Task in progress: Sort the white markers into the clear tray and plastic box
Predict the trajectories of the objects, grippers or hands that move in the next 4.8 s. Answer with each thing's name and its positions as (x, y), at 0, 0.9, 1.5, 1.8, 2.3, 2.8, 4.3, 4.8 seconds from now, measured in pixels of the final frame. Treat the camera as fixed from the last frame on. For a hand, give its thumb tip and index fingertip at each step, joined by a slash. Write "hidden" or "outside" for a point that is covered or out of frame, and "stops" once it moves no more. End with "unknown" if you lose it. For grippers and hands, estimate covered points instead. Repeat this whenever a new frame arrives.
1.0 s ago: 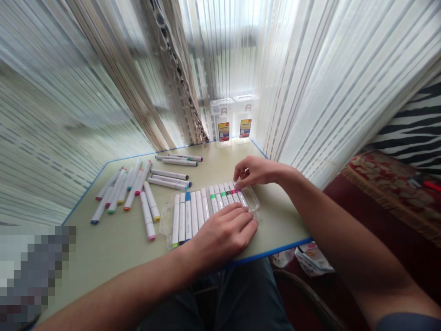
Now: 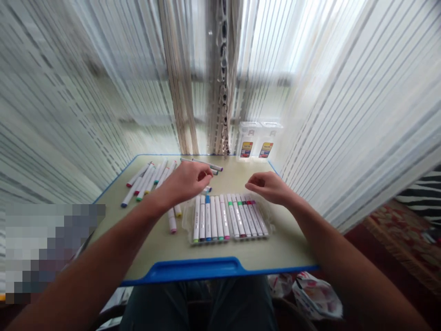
left hand: (212, 180)/(213, 183) (198, 192)/(200, 196) (199, 194)/(200, 197) (198, 199)/(203, 196) (196, 195)/(200, 199) (196, 195)/(198, 200) (200, 190)/(199, 197) (208, 192)/(207, 195)
right hand: (246, 187)/(248, 191) (210, 197)/(199, 199) (204, 208)/(206, 197) (207, 203)/(205, 199) (209, 200)/(206, 200) (211, 198)/(208, 200) (215, 192)/(219, 199) (215, 192)/(219, 200)

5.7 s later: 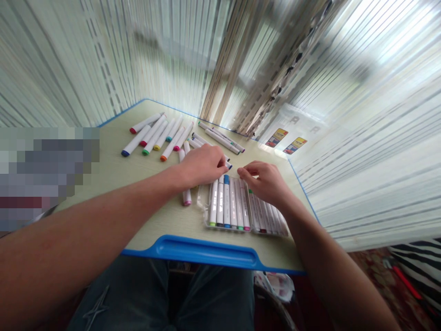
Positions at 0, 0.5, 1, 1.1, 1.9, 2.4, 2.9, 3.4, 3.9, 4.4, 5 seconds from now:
left hand: (227, 168)/(221, 172) (226, 167)/(218, 173) (221, 163)/(214, 167) stops
right hand: (239, 169)/(241, 182) (238, 170)/(240, 183) (242, 168)/(242, 178) (243, 167)/(243, 179) (243, 167)/(245, 179) (244, 167)/(245, 178) (245, 167)/(246, 179) (247, 166)/(248, 179) (250, 165)/(252, 180) (251, 165)/(253, 180) (255, 164)/(257, 180)

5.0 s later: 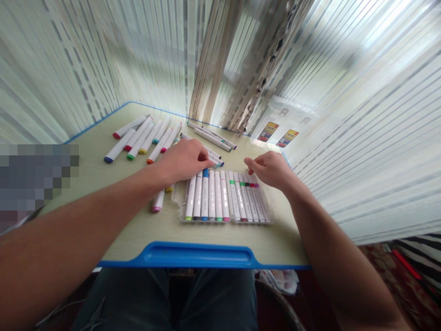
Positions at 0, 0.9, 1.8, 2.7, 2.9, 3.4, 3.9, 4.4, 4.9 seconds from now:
clear plastic marker case: (228, 197) (228, 197) (228, 197) (240, 201) (242, 195) (245, 184) (255, 176) (244, 176) (236, 162)
left hand: (215, 164)/(206, 169) (214, 164)/(206, 169) (207, 154)/(185, 166) (211, 161)/(194, 172) (214, 163)/(199, 172) (215, 149)/(214, 151) (235, 162)/(235, 145) (240, 161)/(228, 152) (231, 145)/(218, 151)
right hand: (246, 161)/(250, 177) (249, 160)/(253, 176) (250, 157)/(256, 175) (254, 152)/(255, 168) (258, 151)/(257, 168) (268, 140)/(261, 157) (266, 133)/(248, 147) (261, 142)/(238, 164) (242, 167)/(243, 162)

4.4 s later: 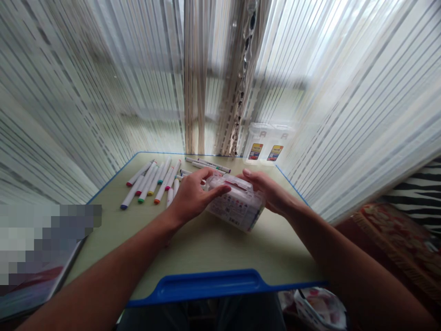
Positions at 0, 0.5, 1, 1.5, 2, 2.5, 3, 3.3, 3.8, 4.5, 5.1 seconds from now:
clear plastic marker case: (234, 201) (226, 190) (225, 189) (221, 192) (221, 191) (221, 190) (227, 178) (211, 175) (224, 185) (231, 177) (229, 177)
left hand: (231, 188)/(221, 180) (220, 176)/(212, 181) (216, 175)/(211, 174) (211, 173)/(206, 176) (213, 174)/(207, 174) (211, 170)/(206, 170) (241, 199)/(215, 161) (220, 181)/(223, 173) (203, 161)/(216, 173) (209, 172)/(216, 172) (210, 172)/(215, 173)
right hand: (241, 170)/(230, 190) (233, 192)/(235, 186) (231, 184)/(237, 171) (233, 181)/(237, 176) (234, 181)/(238, 175) (231, 186)/(227, 184) (240, 178)/(228, 173) (232, 189)/(222, 176) (242, 170)/(236, 181) (253, 167)/(243, 175) (253, 167)/(242, 175)

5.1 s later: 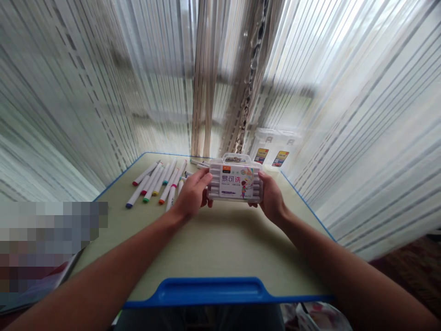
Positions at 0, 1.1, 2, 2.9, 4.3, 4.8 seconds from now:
clear plastic marker case: (234, 181) (232, 184) (232, 184) stops
right hand: (258, 172)/(247, 179) (256, 172)/(244, 177) (256, 172)/(245, 177) (253, 171)/(242, 180) (248, 186)/(240, 182) (248, 182)/(241, 182)

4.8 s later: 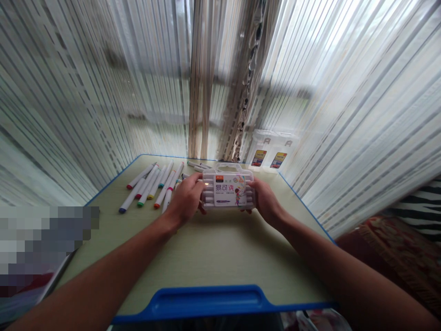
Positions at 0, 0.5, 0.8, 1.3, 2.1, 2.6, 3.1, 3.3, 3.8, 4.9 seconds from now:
clear plastic marker case: (228, 189) (229, 182) (230, 181) (229, 175) (229, 180) (233, 181) (230, 182) (228, 183) (229, 184) (232, 181)
left hand: (207, 186)/(213, 181) (211, 181)/(216, 178) (210, 182)/(214, 176) (212, 183)/(217, 175) (215, 186)/(211, 176) (218, 183)/(214, 175) (207, 176)/(205, 166) (205, 177)/(207, 172) (207, 175)/(207, 176) (215, 181)/(213, 165)
right hand: (246, 184)/(239, 184) (249, 186)/(241, 179) (250, 185)/(242, 180) (250, 187)/(243, 178) (242, 192)/(240, 177) (246, 188)/(241, 180) (246, 181)/(241, 171) (248, 177)/(241, 174) (246, 176)/(241, 181) (247, 176)/(246, 169)

